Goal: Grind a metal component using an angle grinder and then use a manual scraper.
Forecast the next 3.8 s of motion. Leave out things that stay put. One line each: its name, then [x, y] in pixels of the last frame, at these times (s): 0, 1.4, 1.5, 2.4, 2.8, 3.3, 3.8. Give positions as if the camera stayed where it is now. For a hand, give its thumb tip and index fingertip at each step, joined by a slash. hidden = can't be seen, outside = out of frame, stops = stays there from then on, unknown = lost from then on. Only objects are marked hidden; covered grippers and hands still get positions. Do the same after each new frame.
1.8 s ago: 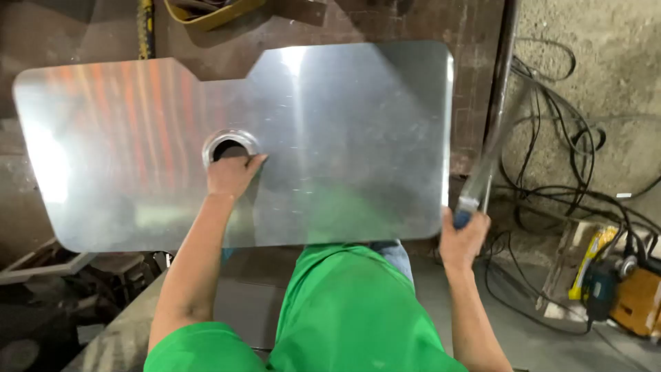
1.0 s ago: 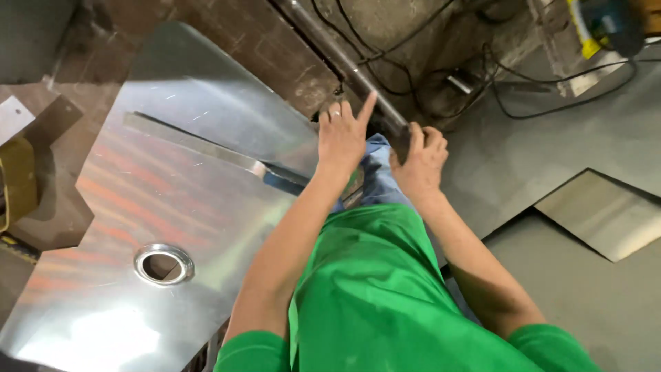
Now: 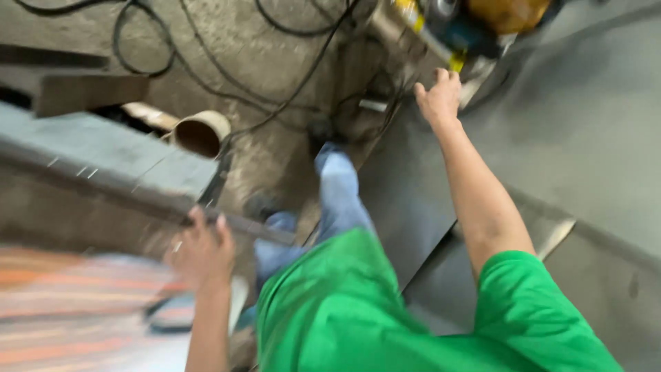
teal angle grinder: [463, 29] [292, 275] [283, 280] [170, 260] [161, 261] [113, 327] outside
brown flap disc with white center ring: hidden [270, 234] [256, 244] [136, 248] [131, 248] [75, 296] [132, 369]
yellow-backed flap disc: hidden hidden hidden hidden outside [70, 329] [70, 329]
left hand: [219, 219]/[194, 211] [144, 195]/[124, 182] [136, 227]/[125, 219] unknown
right hand: [415, 90]/[435, 74] [272, 292]/[275, 260] [259, 300]/[266, 269] [161, 278]/[163, 257] [157, 274]/[156, 250] [116, 321]/[116, 291] outside

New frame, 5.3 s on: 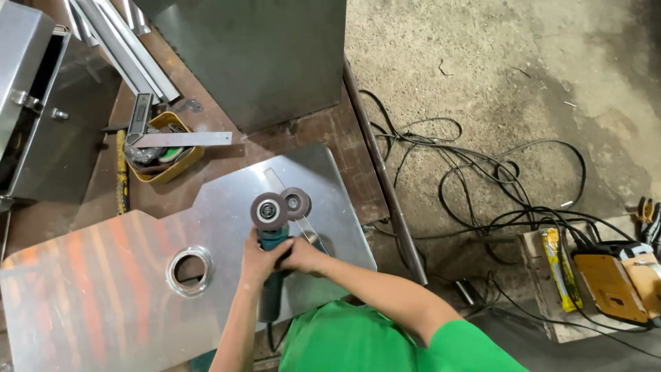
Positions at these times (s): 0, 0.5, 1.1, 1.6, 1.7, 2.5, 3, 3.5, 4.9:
teal angle grinder: [272, 253] [267, 256] [274, 254] [275, 253] [276, 249] [280, 234] [278, 243] [278, 246] [270, 250]
brown flap disc with white center ring: [268, 211] [265, 214] [265, 213] [265, 215] [268, 213] [267, 202] [255, 200] [234, 198] [234, 198]
yellow-backed flap disc: [294, 203] [294, 203] [294, 203] [294, 203] [294, 203] [294, 203] [310, 204] [275, 207] [262, 210]
left hand: [289, 244]/[262, 225] [278, 241]/[260, 226] [277, 229]/[253, 208] [280, 227]/[250, 208] [280, 228]/[251, 208] [284, 216]/[254, 198] [251, 213]/[241, 204] [286, 218]/[261, 194] [276, 223]/[253, 196]
right hand: [277, 269]/[273, 257] [268, 228]/[272, 210] [266, 222]/[263, 202] [272, 220]/[268, 196] [271, 222]/[267, 195] [294, 174]/[296, 177] [316, 205]/[328, 200] [274, 208]/[285, 205] [267, 214]/[265, 211]

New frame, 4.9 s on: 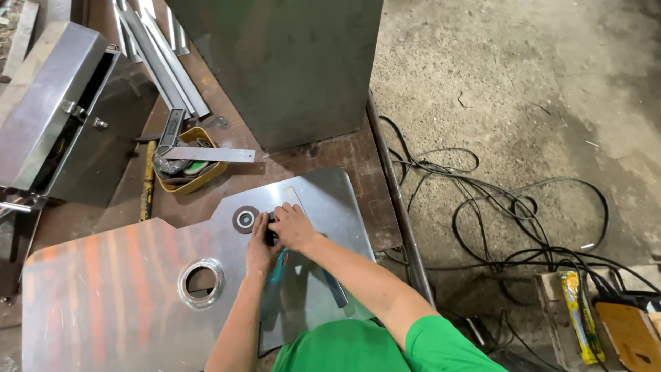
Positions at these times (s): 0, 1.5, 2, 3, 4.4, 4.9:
teal angle grinder: [276, 269] [282, 255] [278, 256] [282, 257] [454, 249] [480, 269]
yellow-backed flap disc: [273, 227] [274, 220] [271, 214] [269, 217] [462, 199] [471, 213]
left hand: [285, 241]/[264, 212] [283, 228]/[263, 208] [285, 229]/[260, 200] [286, 229]/[258, 202] [471, 280]/[450, 268] [491, 291]/[472, 287]
right hand: [277, 232]/[275, 228] [278, 226]/[276, 213] [274, 221]/[273, 210] [277, 210]/[280, 209] [483, 238]/[459, 229] [504, 239]/[483, 241]

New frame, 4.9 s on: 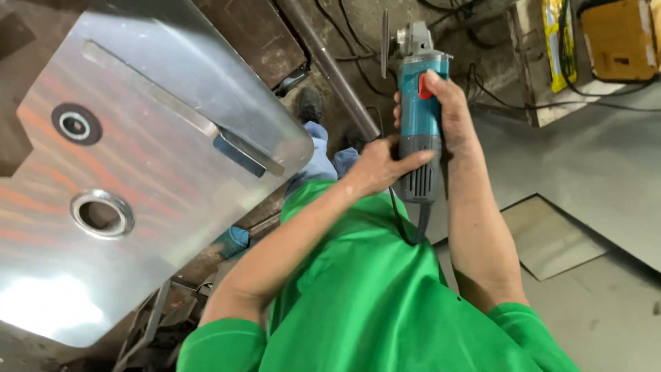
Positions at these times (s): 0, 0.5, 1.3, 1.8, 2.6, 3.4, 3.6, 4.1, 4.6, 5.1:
teal angle grinder: [419, 114] [430, 125] [397, 130] [393, 125] [396, 126] [396, 123] [398, 121] [395, 132] stops
yellow-backed flap disc: [385, 43] [403, 68] [359, 80] [355, 76] [358, 81] [360, 73] [361, 74] [353, 86] stops
left hand: [422, 156]/[406, 146] [362, 107]/[352, 89] [389, 130]/[380, 124] [382, 132]/[379, 125] [385, 131]/[383, 127] [384, 125]/[376, 124] [385, 121]/[377, 118] [384, 122]/[388, 131] [380, 120]/[386, 129] [378, 130]/[387, 133]
right hand: [435, 76]/[411, 82] [425, 90]/[436, 87] [373, 103]/[407, 94] [368, 107]/[405, 96] [371, 105]/[405, 97] [373, 97]/[407, 90] [375, 94]/[409, 90] [372, 101]/[401, 100] [368, 103]/[397, 94] [365, 111]/[402, 93]

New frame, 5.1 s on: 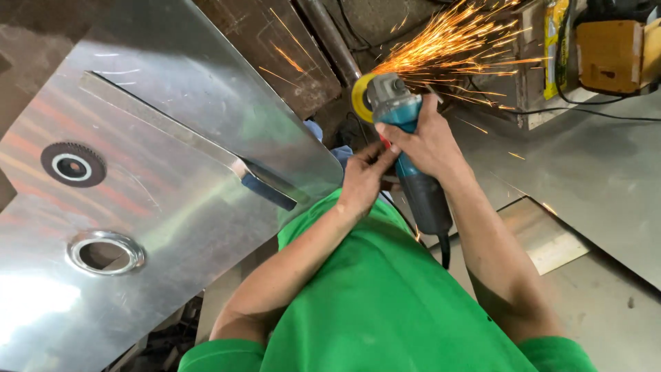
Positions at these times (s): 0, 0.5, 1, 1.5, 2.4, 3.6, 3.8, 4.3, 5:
teal angle grinder: [410, 150] [415, 148] [418, 146] [412, 148] [415, 154] [422, 104] [422, 99] [443, 106] [425, 116]
yellow-backed flap disc: [365, 97] [368, 98] [371, 93] [367, 93] [375, 103] [362, 91] [362, 89] [386, 90] [370, 100]
left hand: [395, 149]/[401, 148] [401, 142]/[402, 143] [408, 136]/[403, 142] [400, 138]/[400, 141] [397, 156]/[399, 149] [400, 103]/[414, 121] [406, 102]/[422, 122] [410, 127]/[404, 142] [423, 128]/[418, 138]
right hand: [382, 129]/[418, 107] [388, 121]/[418, 106] [397, 112]/[414, 107] [390, 113]/[410, 111] [388, 136]/[424, 118] [405, 111]/[416, 74] [409, 108]/[416, 71] [422, 105]/[432, 78] [406, 122]/[419, 87]

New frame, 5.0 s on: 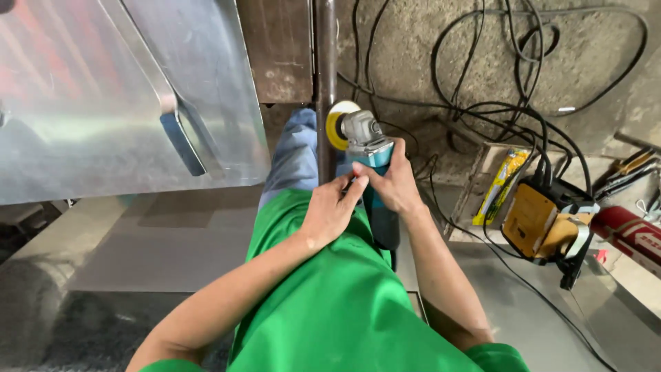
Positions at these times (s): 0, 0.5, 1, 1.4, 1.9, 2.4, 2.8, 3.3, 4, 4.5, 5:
teal angle grinder: [374, 170] [370, 97] [370, 94] [371, 100] [372, 94] [405, 63] [373, 2] [370, 4] [370, 14] [370, 11] [362, 22]
yellow-backed flap disc: [341, 124] [331, 47] [328, 39] [330, 35] [331, 30] outside outside outside outside outside outside
left hand: [364, 179]/[357, 184] [358, 88]/[349, 118] [366, 83]/[349, 105] [367, 83]/[345, 109] [366, 79]/[347, 104] outside outside/[342, 2] outside/[342, 23] outside/[347, 6] outside/[348, 10] outside/[333, 35]
right hand: [357, 165]/[385, 144] [353, 90]/[381, 74] [362, 77]/[375, 65] [363, 71]/[376, 63] [362, 69]/[375, 66] [394, 24]/[416, 28] outside outside outside outside [347, 1]/outside

